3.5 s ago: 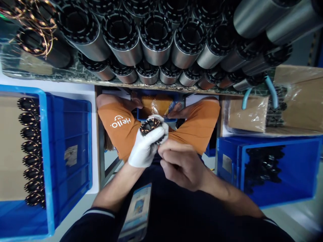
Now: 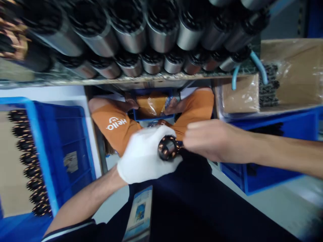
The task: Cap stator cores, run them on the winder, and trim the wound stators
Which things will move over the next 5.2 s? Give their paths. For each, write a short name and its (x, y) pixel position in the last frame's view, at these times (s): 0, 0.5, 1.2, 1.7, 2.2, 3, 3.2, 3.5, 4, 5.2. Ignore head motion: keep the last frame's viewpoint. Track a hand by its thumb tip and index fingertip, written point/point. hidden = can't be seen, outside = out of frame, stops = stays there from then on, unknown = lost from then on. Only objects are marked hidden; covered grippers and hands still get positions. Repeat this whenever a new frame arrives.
copper-wound stator: (168, 148) (136, 144) (8, 100) outside stops
copper-wound stator: (23, 50) (8, 65) (147, 159) (155, 160) (121, 140) (120, 132) (140, 130) (141, 129) (146, 122) (142, 143)
left hand: (179, 153)/(178, 145) (131, 143)/(141, 132) (43, 104)/outside unknown
right hand: (181, 152)/(200, 154) (27, 87)/(29, 86) (148, 170)/(148, 162) (153, 172)/(153, 161) (157, 138)/(121, 132) (162, 196)/(160, 198) (162, 142)/(169, 146) (163, 140)/(179, 154) (155, 160)/(172, 165) (171, 136)/(169, 130)

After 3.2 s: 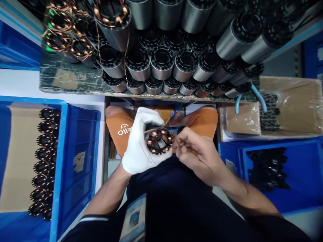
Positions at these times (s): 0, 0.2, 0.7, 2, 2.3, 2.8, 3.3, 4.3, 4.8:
copper-wound stator: (159, 140) (160, 139) (162, 133) (158, 151) (168, 156) (170, 162) (176, 167) (177, 159) (164, 131)
left hand: (175, 142)/(163, 126) (170, 148)/(171, 127) (166, 130)/(169, 129) (168, 155)/(166, 145) (169, 152)/(171, 144) unknown
right hand: (177, 152)/(181, 157) (177, 151)/(188, 166) (167, 168)/(182, 175) (183, 148)/(182, 142) (184, 146)/(170, 128) (186, 162)/(201, 170) (190, 162)/(203, 172) (191, 156)/(206, 163) (160, 148)/(156, 139)

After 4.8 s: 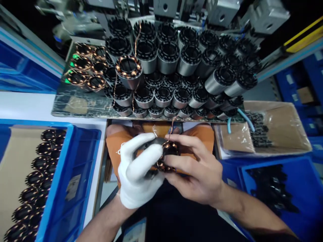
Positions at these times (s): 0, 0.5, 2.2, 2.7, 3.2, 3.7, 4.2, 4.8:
copper-wound stator: (167, 155) (160, 75) (160, 79) stops
copper-wound stator: (76, 78) (76, 78) (164, 167) (163, 172) (168, 166) (162, 158) (149, 152) (163, 177)
left hand: (164, 159)/(159, 150) (96, 104)/(71, 93) (183, 186)/(174, 153) (192, 197)/(175, 166) (180, 174)/(171, 151) (168, 156)/(169, 151) (168, 153)/(159, 146) (175, 175)/(168, 164)
right hand: (163, 172)/(160, 164) (157, 84)/(154, 75) (185, 165)/(186, 159) (208, 185)/(210, 198) (181, 172)/(186, 178) (184, 177)/(195, 189) (179, 182)/(192, 191) (172, 158)/(177, 159)

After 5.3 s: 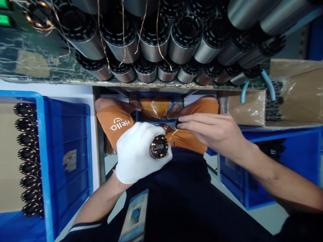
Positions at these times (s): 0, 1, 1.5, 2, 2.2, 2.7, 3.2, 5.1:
copper-wound stator: (159, 147) (175, 153) (180, 152) (171, 157) (178, 156) (167, 150) (166, 133) outside
left hand: (165, 143)/(164, 136) (181, 175)/(171, 153) (185, 155)/(182, 157) (180, 156)/(178, 156) (185, 154)/(180, 156) (178, 151)/(179, 146) (170, 144)/(161, 118) unknown
right hand: (186, 128)/(175, 128) (187, 150)/(195, 153) (201, 175)/(205, 171) (206, 138)/(203, 139) (193, 158)/(198, 159) (199, 169)/(202, 161) (187, 153)/(191, 136) (174, 133)/(150, 130)

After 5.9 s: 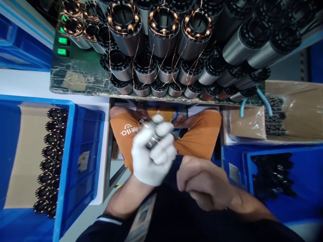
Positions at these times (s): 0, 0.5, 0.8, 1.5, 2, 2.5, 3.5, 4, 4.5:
copper-wound stator: (153, 134) (170, 141) (164, 135) (168, 140) (172, 150) (164, 151) (184, 148) (183, 149) (181, 152)
left hand: (156, 125)/(157, 124) (182, 158)/(175, 126) (171, 133)/(176, 124) (181, 146)/(176, 126) (185, 155)/(175, 136) (173, 153)/(171, 143) unknown
right hand: (181, 202)/(182, 198) (184, 154)/(191, 166) (187, 159)/(192, 170) (182, 147)/(183, 143) (174, 138)/(181, 139) (189, 148)/(182, 149) (192, 154)/(199, 161) (201, 174)/(201, 165) (197, 161)/(210, 158)

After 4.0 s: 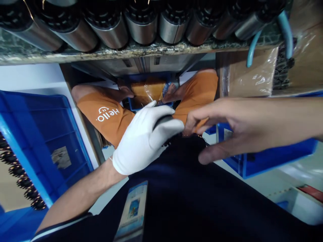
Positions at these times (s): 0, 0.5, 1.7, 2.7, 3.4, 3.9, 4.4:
copper-wound stator: outside outside outside outside outside (48, 136) (111, 126)
left hand: (173, 137)/(178, 125) (170, 138)/(173, 133) (156, 104)/(140, 68) outside unknown
right hand: (191, 155)/(191, 143) (185, 139)/(202, 132) unknown

